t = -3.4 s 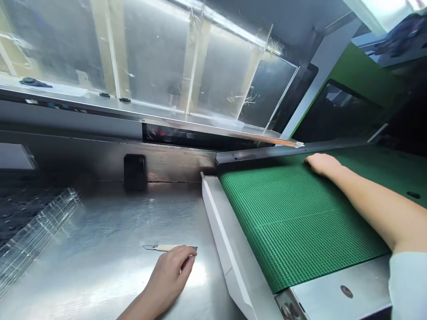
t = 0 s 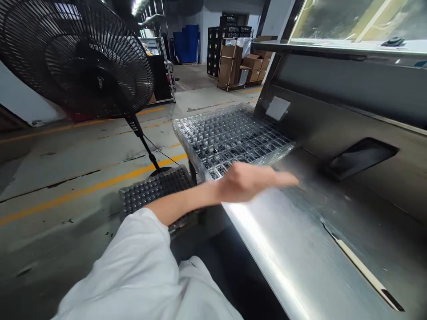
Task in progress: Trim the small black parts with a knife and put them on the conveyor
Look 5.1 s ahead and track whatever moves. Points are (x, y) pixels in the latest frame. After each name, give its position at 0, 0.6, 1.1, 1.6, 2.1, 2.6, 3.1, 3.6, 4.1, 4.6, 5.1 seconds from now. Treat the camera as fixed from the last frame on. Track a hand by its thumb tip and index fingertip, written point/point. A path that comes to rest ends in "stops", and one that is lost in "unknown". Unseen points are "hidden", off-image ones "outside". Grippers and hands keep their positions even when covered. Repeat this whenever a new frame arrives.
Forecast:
craft knife with cream handle: (362, 266) (362, 266) (362, 266) (353, 258) (341, 248) (342, 250) (370, 275) (363, 270) (345, 253) (342, 255) (349, 253)
small black plastic part: hidden hidden (329, 241) (384, 246) (372, 247) (373, 251) (373, 248) (365, 245) (361, 235) (341, 219) (351, 230)
left hand: (264, 180)/(283, 182) (218, 136)/(222, 136) (303, 178)/(305, 180) (380, 235)/(367, 237) (364, 229)/(364, 238) (380, 245)/(373, 247) (383, 250)/(376, 253) (382, 247)/(378, 251) (375, 237)/(364, 237) (352, 217)/(346, 218) (362, 230)/(360, 232)

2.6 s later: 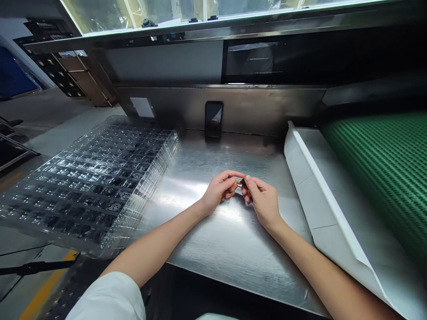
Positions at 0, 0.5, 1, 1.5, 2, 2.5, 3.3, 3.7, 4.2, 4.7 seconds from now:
craft knife with cream handle: (242, 186) (259, 189) (255, 190) (245, 186) (248, 185) (245, 185) (247, 186) (246, 188) (247, 188) (250, 183)
small black plastic part: (243, 181) (241, 180) (237, 182) (233, 176) (223, 172) (229, 176) stops
left hand: (239, 178)/(243, 177) (242, 180)/(247, 179) (240, 178)/(245, 178) (235, 174)/(237, 174) (224, 167)/(226, 168) (231, 173)/(234, 172) (233, 173)/(236, 174) (232, 173)/(236, 173) stops
right hand: (245, 176)/(241, 190) (246, 178)/(241, 192) (242, 180)/(237, 190) (245, 178)/(242, 183) (246, 182)/(248, 185) (239, 183)/(237, 186) (242, 183)/(238, 187) (241, 183)/(237, 188) (241, 183)/(237, 188) (246, 180)/(243, 184)

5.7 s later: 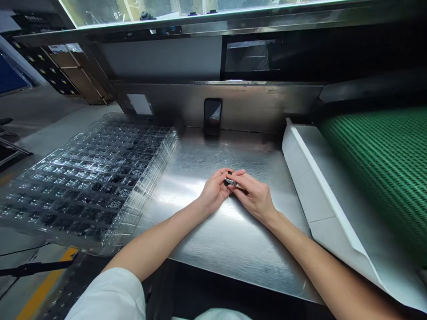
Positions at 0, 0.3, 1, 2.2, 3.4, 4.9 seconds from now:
craft knife with cream handle: (241, 188) (240, 188) (241, 186) (254, 183) (249, 185) (250, 184)
small black plastic part: (229, 177) (229, 175) (226, 173) (238, 178) (234, 174) (234, 174)
left hand: (229, 174)/(230, 172) (230, 172)/(230, 172) (228, 171)/(225, 173) (243, 174)/(244, 173) (235, 171)/(238, 170) (236, 172)/(239, 171)
right hand: (235, 184)/(227, 177) (234, 185)/(229, 182) (235, 183)/(228, 178) (243, 177)/(242, 184) stops

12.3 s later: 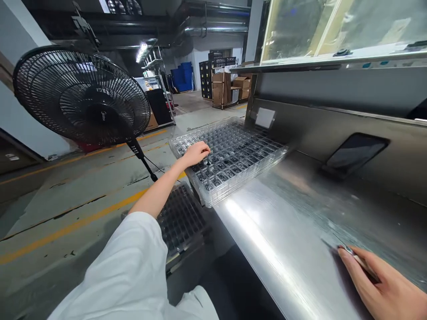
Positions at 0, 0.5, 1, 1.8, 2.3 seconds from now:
craft knife with cream handle: hidden hidden (373, 275) (423, 293) (417, 299)
left hand: (207, 152)/(209, 155) (202, 154)/(204, 155) (270, 163)/(277, 158) (358, 221)/(361, 215) (381, 254)/(381, 249)

